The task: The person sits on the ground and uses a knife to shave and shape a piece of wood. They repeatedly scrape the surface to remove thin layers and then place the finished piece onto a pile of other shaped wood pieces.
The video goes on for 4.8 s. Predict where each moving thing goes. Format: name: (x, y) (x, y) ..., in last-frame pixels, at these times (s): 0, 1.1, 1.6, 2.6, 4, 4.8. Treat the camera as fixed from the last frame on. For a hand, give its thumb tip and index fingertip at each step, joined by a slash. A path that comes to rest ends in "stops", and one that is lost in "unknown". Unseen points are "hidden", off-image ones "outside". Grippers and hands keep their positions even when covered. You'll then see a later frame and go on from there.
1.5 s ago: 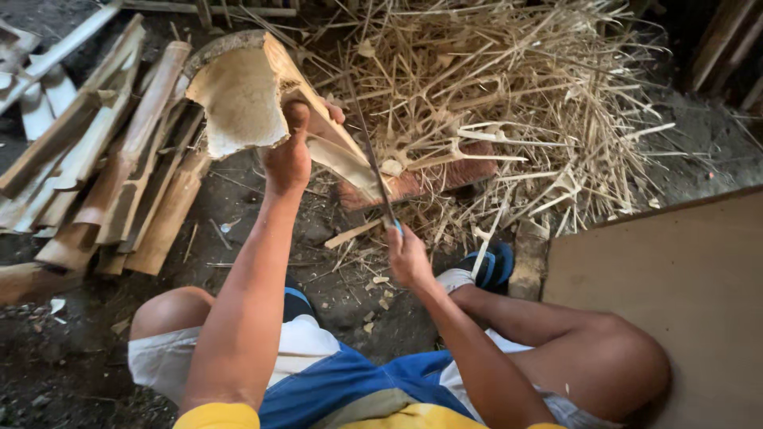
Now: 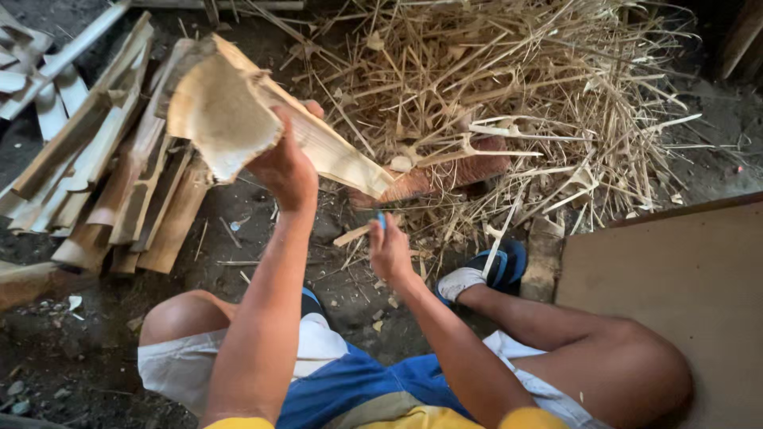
long knife with blue handle: (380, 214) (357, 148) (369, 166) (429, 220) (365, 154) (453, 123)
wide split bamboo slat: (274, 122) (299, 95) (293, 95) (244, 134) (232, 145) (228, 160)
left hand: (294, 122)/(284, 106) (341, 112)/(273, 83) (334, 107)/(253, 78) (335, 174)/(325, 151) (349, 184)/(336, 163) (350, 184)/(339, 165)
right hand: (377, 225)/(382, 222) (384, 228)/(384, 224) (383, 233)/(385, 227) (424, 233)/(434, 234) (388, 211)/(398, 206) (400, 188)/(407, 187)

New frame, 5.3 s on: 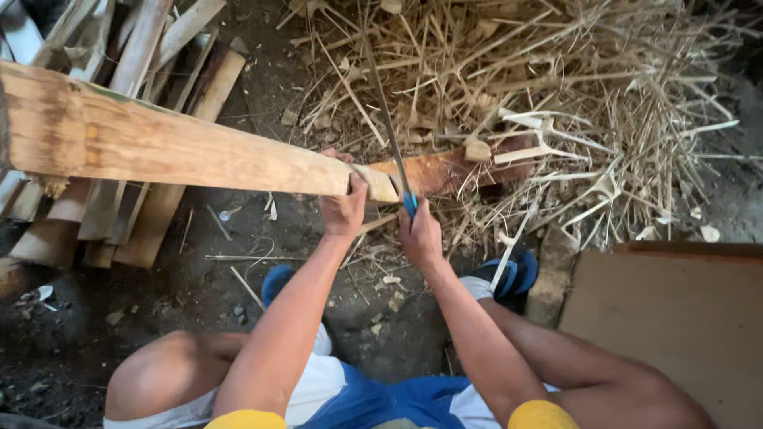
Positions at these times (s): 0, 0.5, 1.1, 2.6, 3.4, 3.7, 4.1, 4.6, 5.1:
long knife with blue handle: (391, 137) (405, 176) (409, 204) (382, 168) (389, 155) (389, 157) (573, 70) (506, 66) (476, 61)
wide split bamboo slat: (215, 153) (279, 102) (289, 127) (312, 140) (315, 122) (318, 109) (327, 102) (328, 101) (315, 97)
left hand: (354, 177)/(340, 156) (332, 145)/(264, 122) (312, 147)/(280, 117) (333, 130)/(291, 75) (356, 128)/(287, 49) (367, 127)/(342, 78) (354, 94)/(329, 50) (356, 106)/(341, 74) (352, 104)/(329, 69)
right hand: (404, 215)/(415, 211) (411, 241)/(422, 241) (415, 253)/(419, 261) (399, 232)/(410, 226) (398, 222)/(413, 210) (402, 219)/(408, 224) (445, 177)/(459, 153) (464, 162)/(450, 167) (447, 180)/(444, 172)

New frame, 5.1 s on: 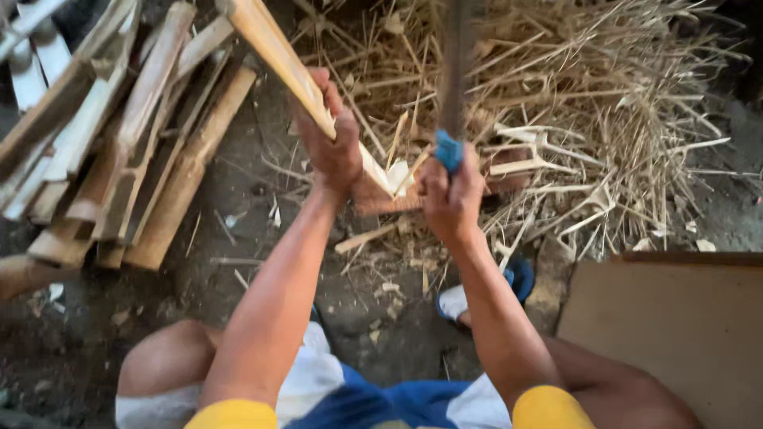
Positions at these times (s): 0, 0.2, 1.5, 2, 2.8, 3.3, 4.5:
long knife with blue handle: (454, 77) (385, 179) (401, 239) (395, 203) (387, 206) (379, 181) (403, 153)
wide split bamboo slat: (312, 105) (318, 101) (269, 158) (278, 161) (308, 142) (304, 124) (246, 117)
left hand: (345, 111)/(325, 81) (348, 109)/(336, 87) (270, 142)/(288, 128) (280, 162)/(321, 141) (364, 158)/(281, 87) (356, 131)/(259, 91) (343, 165)/(332, 145)
right hand: (433, 182)/(430, 177) (397, 220)/(408, 220) (395, 245)/(396, 251) (403, 250)/(402, 258) (398, 244)/(400, 249) (401, 244)/(401, 253) (415, 225)/(423, 221)

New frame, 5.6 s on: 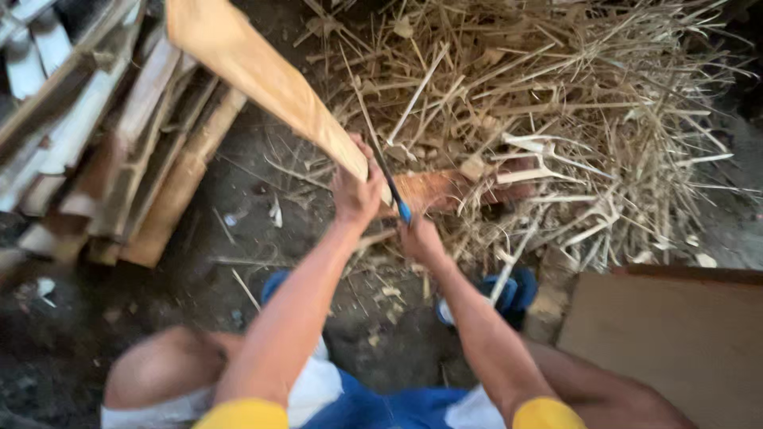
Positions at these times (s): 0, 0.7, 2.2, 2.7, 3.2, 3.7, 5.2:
long knife with blue handle: (379, 155) (409, 100) (407, 178) (328, 199) (267, 183) (213, 173) (430, 190)
wide split bamboo slat: (286, 98) (247, 109) (283, 80) (222, 104) (137, 97) stops
pale split bamboo slat with node: (81, 113) (81, 113) (81, 113) (81, 113) (81, 113) (81, 113) (305, 245)
left hand: (367, 150)/(354, 131) (358, 156)/(349, 138) (349, 175)/(340, 166) (331, 232)/(319, 212) (131, 158)/(109, 153) (163, 187)/(140, 171) (307, 153)/(254, 170)
right hand: (398, 218)/(412, 195) (425, 181)/(425, 189) (414, 238)/(420, 247) (364, 242)/(375, 244) (313, 231)/(327, 233) (272, 229)/(288, 234) (433, 277)/(445, 265)

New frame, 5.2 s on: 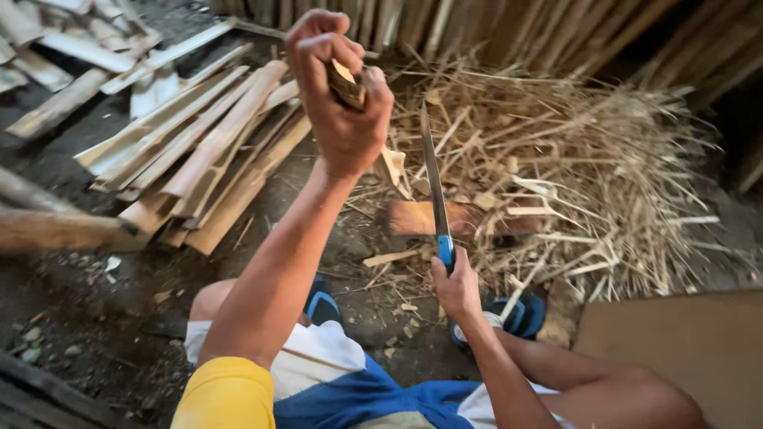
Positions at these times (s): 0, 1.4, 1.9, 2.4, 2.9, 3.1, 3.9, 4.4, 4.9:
long knife with blue handle: (435, 188) (432, 197) (430, 205) (433, 218) (451, 156) (426, 222) (425, 229) (427, 175) (408, 162)
pale split bamboo slat with node: (364, 119) (443, 120) (428, 97) (456, 111) (440, 110) (447, 107) (406, 113) (426, 131) (409, 124)
left hand: (371, 72)/(351, 64) (422, 81)/(437, 79) (427, 74)/(405, 22) (470, 112)/(438, 57) (462, 102)/(421, 47) (463, 94)/(426, 43) (414, 86)/(393, 27) (440, 119)/(418, 55) (428, 123)/(388, 58)
right hand: (436, 260)/(446, 253) (434, 237)/(441, 238) (429, 229)/(439, 219) (431, 242)/(444, 237) (448, 222)/(454, 215) (426, 235)/(436, 237) (424, 263)/(434, 263) (428, 230)/(442, 217) (419, 230)/(432, 220)

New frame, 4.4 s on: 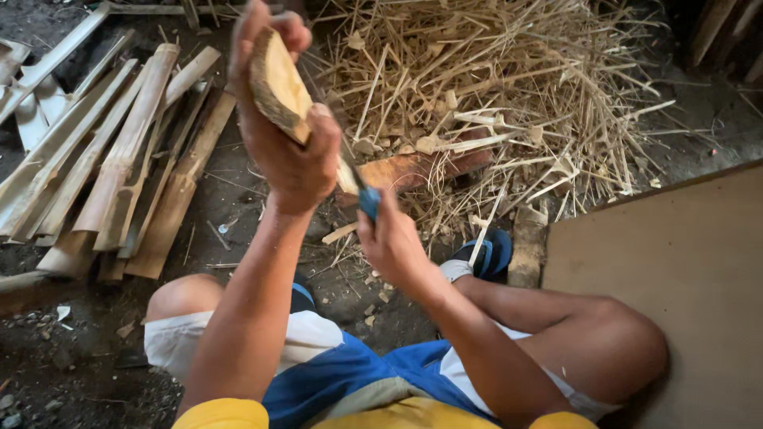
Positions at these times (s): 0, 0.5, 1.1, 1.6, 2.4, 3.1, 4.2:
long knife with blue handle: (346, 155) (325, 144) (318, 139) (340, 159) (376, 202) (368, 160) (364, 179)
pale split bamboo slat with node: (300, 119) (280, 115) (261, 105) (261, 110) (270, 98) (306, 115) (278, 108)
left hand: (317, 99)/(244, 34) (302, 109)/(219, 43) (269, 90)/(178, 25) (271, 105)/(215, 54) (250, 69)/(212, 30) (277, 80)/(303, 48) (282, 101)/(214, 39)
right hand: (361, 213)/(373, 195) (356, 214)/(367, 199) (349, 211)/(360, 196) (352, 203)/(362, 189) (392, 251)/(403, 242) (387, 214)/(389, 228) (385, 232)/(390, 241)

